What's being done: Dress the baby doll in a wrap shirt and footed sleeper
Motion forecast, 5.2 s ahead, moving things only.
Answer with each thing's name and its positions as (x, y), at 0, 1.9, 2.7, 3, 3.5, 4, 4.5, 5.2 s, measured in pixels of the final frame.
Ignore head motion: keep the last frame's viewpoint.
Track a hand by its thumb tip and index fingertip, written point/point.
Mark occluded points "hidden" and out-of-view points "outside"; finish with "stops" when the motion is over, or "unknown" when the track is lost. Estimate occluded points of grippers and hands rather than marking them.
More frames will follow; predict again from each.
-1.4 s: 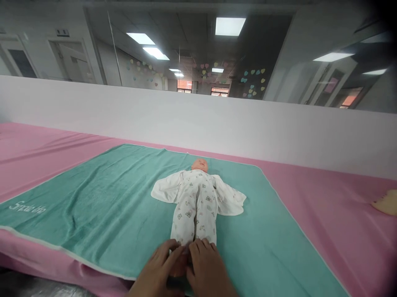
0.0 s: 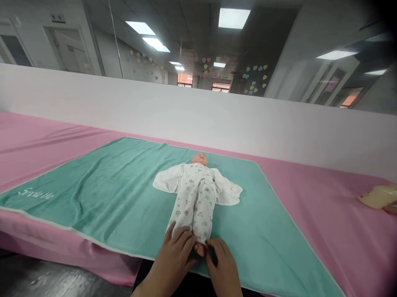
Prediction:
white patterned baby pants: (195, 204) (197, 203) (193, 209) (194, 215) stops
left hand: (197, 253)/(200, 241) (195, 203)/(198, 206) (179, 184)/(182, 188) (173, 170)/(169, 168) (172, 171)/(171, 173) (166, 172)/(167, 169) (175, 175)/(172, 176) (200, 168)/(202, 164)
right hand: (207, 250)/(205, 246) (187, 162)/(190, 165) (211, 176)/(209, 172) (229, 179)/(230, 185) (227, 172)/(223, 171) (200, 192)/(198, 180) (205, 195)/(201, 196) (207, 192)/(205, 182)

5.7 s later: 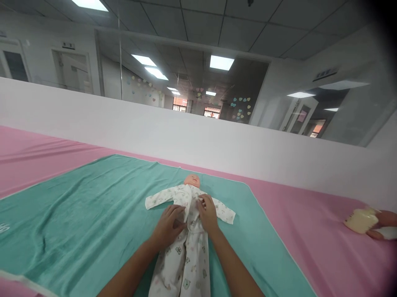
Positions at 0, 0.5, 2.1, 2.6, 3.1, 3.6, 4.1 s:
white patterned baby pants: (185, 256) (185, 256) (185, 256) (185, 256) (185, 256) (185, 256) (189, 266)
left hand: (185, 223)/(188, 209) (172, 221)/(182, 210) (150, 196)/(144, 197) (149, 190)/(143, 182) (143, 199)/(143, 189) (150, 201)/(150, 198) unknown
right hand: (200, 199)/(197, 197) (187, 182)/(189, 183) (236, 210)/(237, 217) (239, 206)/(239, 209) (239, 211)/(243, 207) (213, 223)/(211, 210) (212, 232)/(211, 239)

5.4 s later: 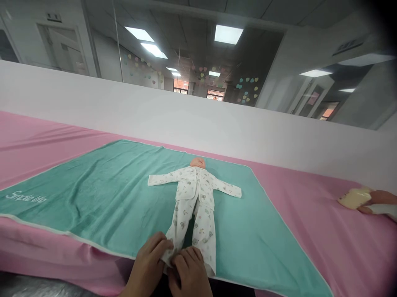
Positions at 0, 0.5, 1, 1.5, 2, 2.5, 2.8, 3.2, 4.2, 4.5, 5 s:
white patterned baby pants: (194, 224) (194, 221) (196, 203) stops
left hand: (161, 253)/(171, 253) (183, 248)/(193, 236) (188, 179)/(190, 181) (194, 167)/(194, 168) (201, 162)/(199, 165) (201, 161)/(200, 165) (200, 162)/(199, 166) (200, 164)/(198, 168) (200, 163)/(199, 166) (199, 163)/(198, 165) (199, 163)/(198, 160)
right hand: (174, 269)/(173, 271) (212, 262)/(200, 250) (209, 244)/(207, 249) (200, 169)/(201, 172) (200, 161)/(201, 166) (203, 160)/(202, 165) (201, 161)/(201, 166) (201, 162)/(201, 166) stops

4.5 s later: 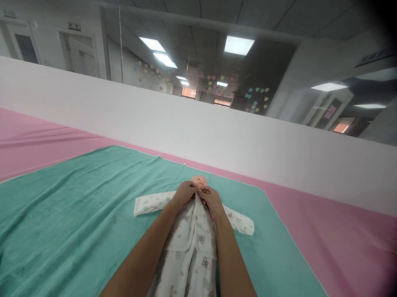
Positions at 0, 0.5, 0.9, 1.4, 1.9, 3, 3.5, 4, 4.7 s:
left hand: (200, 189)/(198, 191) (200, 189)/(198, 183) (199, 191)/(199, 185) (194, 190)/(198, 188) (190, 205)/(197, 204) (197, 206)/(199, 203) (196, 204)/(197, 203) (195, 205)/(196, 202) (199, 208)/(199, 209)
right hand: (199, 191)/(200, 189) (200, 192)/(202, 190) (201, 187)/(201, 192) (197, 196)/(199, 190) (195, 206)/(198, 210) (202, 207)/(200, 205) (202, 208)/(200, 203) (203, 207)/(201, 203) (205, 207)/(202, 203)

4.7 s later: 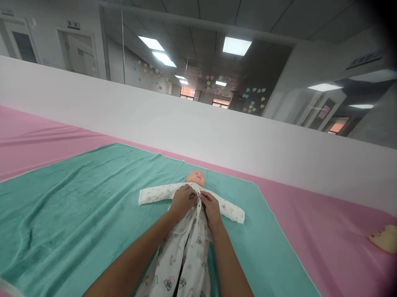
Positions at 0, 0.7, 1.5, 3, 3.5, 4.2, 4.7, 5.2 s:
left hand: (196, 196)/(196, 196) (195, 192)/(195, 194) (197, 195)/(194, 193) (193, 195)/(197, 192) (193, 195)/(198, 194) (191, 197)/(198, 195) (191, 196)/(197, 194) (193, 210)/(192, 212)
right hand: (201, 195)/(199, 192) (199, 196)/(197, 191) (196, 199)/(199, 186) (200, 195)/(197, 195) (198, 196)/(199, 197) (200, 199)/(198, 198) (200, 199)/(197, 199) (195, 217)/(197, 217)

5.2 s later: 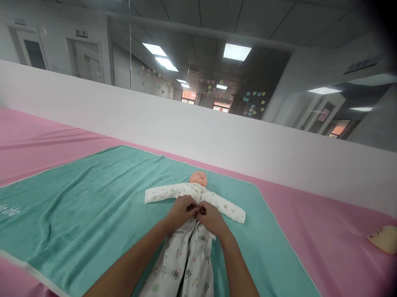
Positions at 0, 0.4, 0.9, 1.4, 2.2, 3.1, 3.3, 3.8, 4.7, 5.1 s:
left hand: (196, 208)/(195, 209) (197, 205)/(198, 208) (196, 207)/(198, 208) (194, 211)/(197, 207) (192, 209)/(195, 206) (196, 205)/(197, 209) (196, 204)/(194, 211) (149, 186)/(147, 187) (148, 185)/(144, 177) (145, 190)/(143, 182)

